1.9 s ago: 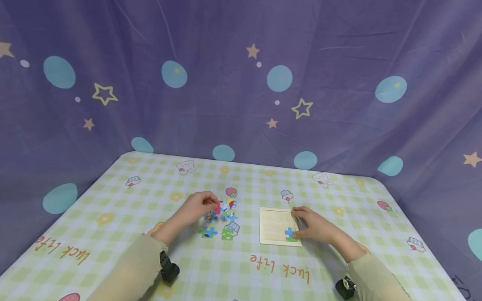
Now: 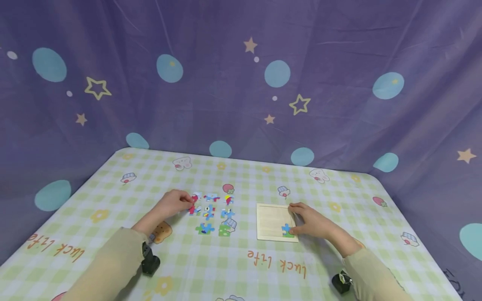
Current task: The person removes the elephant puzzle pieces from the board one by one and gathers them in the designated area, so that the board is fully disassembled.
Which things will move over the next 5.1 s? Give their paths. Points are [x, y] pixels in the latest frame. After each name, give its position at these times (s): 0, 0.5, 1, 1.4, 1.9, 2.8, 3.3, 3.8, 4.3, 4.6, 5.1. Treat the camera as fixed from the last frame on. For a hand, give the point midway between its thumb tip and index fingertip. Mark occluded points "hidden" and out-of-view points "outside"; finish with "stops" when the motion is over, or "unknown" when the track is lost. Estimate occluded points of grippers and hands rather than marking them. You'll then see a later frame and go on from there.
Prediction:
blue and green corner puzzle piece: [287, 231] [287, 231] [287, 231] [287, 231] [287, 231] [287, 231] [287, 231] [289, 230] [286, 229] [279, 227] [260, 223]
left hand: [188, 203] [209, 199] [245, 207] [269, 217] [280, 223] [277, 224] [280, 224] [281, 224] [280, 223] [273, 221] [255, 216]

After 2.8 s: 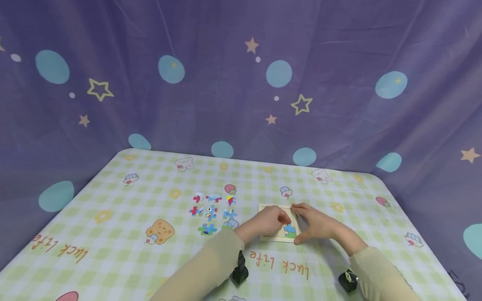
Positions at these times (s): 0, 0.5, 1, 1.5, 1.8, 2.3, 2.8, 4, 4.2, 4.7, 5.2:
blue and green corner puzzle piece: [290, 231] [290, 231] [291, 230] [289, 229] [281, 228] [263, 224] [245, 223] [210, 218] [203, 221] [193, 225] [191, 226]
left hand: [280, 224] [283, 225] [283, 225] [282, 223] [275, 221] [257, 216] [239, 216] [204, 211] [198, 213] [189, 216] [187, 219]

